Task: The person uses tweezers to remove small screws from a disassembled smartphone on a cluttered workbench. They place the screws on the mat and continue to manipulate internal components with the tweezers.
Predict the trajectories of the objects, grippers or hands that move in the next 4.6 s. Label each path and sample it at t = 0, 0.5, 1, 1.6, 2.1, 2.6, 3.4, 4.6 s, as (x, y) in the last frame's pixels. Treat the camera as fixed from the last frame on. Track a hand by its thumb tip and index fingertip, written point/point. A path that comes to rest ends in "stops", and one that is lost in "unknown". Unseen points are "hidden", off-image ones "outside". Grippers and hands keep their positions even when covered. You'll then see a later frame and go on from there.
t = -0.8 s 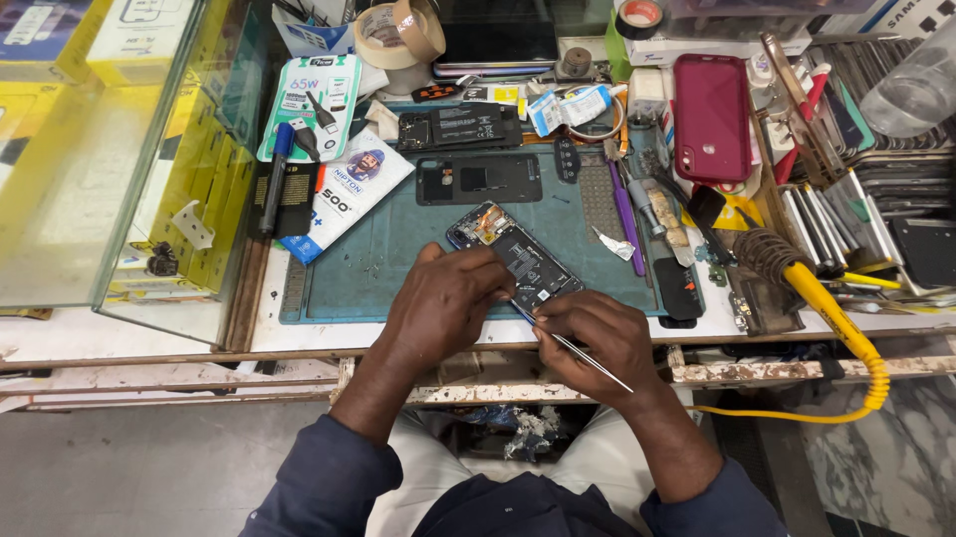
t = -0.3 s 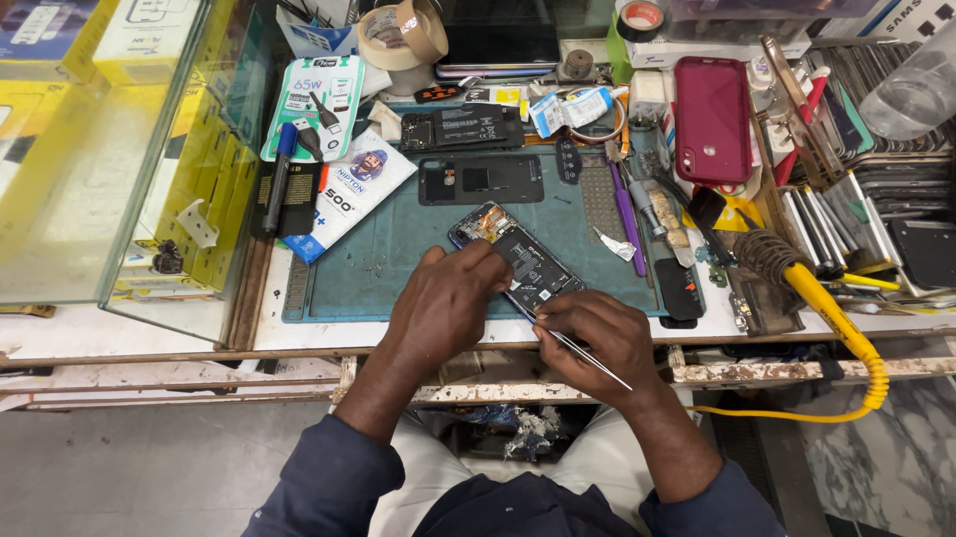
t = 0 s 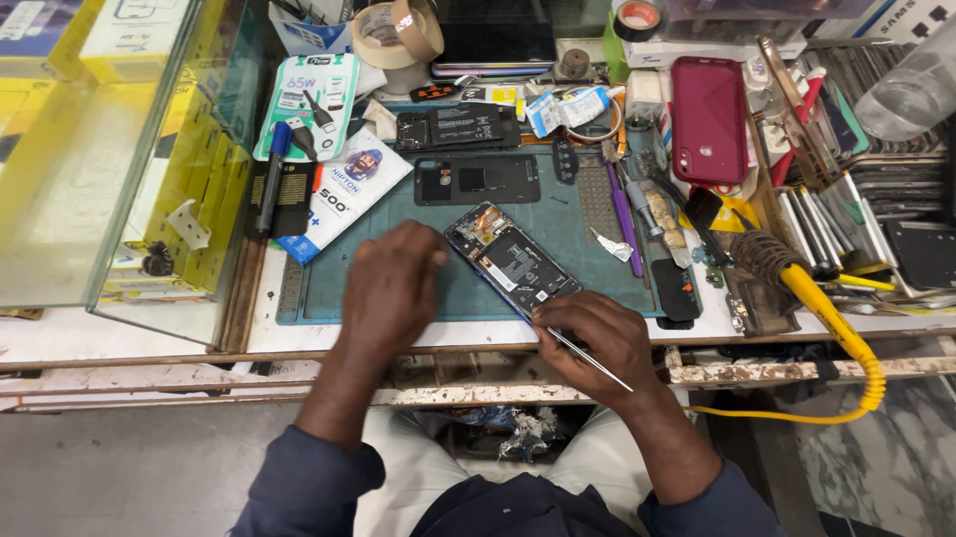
silver metal tweezers: (586, 357) (585, 356) (595, 343) (590, 343) (588, 336) (594, 324) (601, 325) (589, 317)
left hand: (433, 260)/(437, 256) (419, 259)/(423, 229) (432, 260)/(444, 228) stops

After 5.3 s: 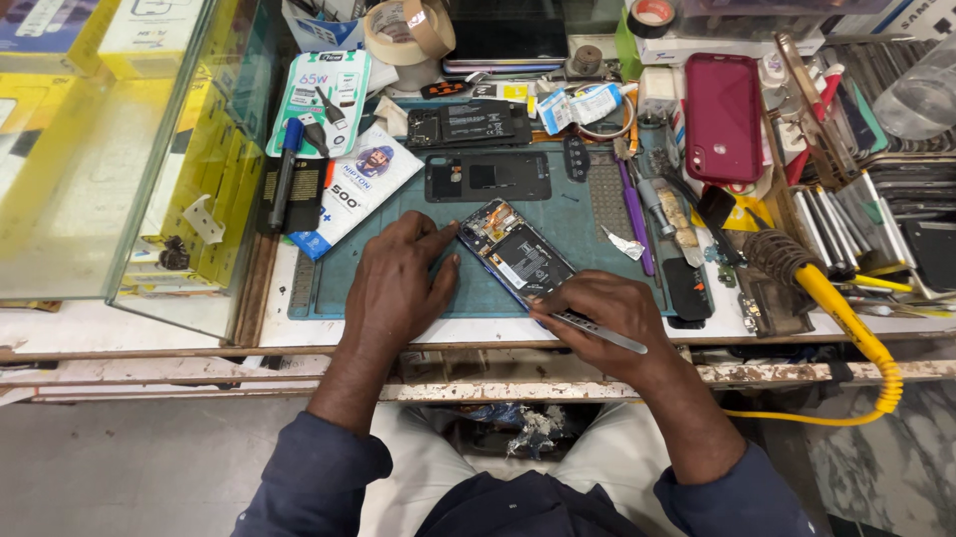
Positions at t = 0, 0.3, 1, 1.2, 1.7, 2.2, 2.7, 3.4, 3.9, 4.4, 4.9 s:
silver metal tweezers: (592, 328) (601, 321) (597, 329) (593, 329) (603, 324) (596, 325) (597, 322) (593, 321) (589, 319) (573, 314) (572, 312)
right hand: (536, 318)/(543, 306) (545, 320)/(553, 302) (541, 323)/(546, 307) (536, 319)/(546, 308) (546, 320)/(554, 304) (545, 321)/(547, 305) (544, 319)/(545, 305) (541, 318)/(544, 305) (535, 317)/(540, 300) (524, 310)/(531, 295) (518, 302)/(523, 287)

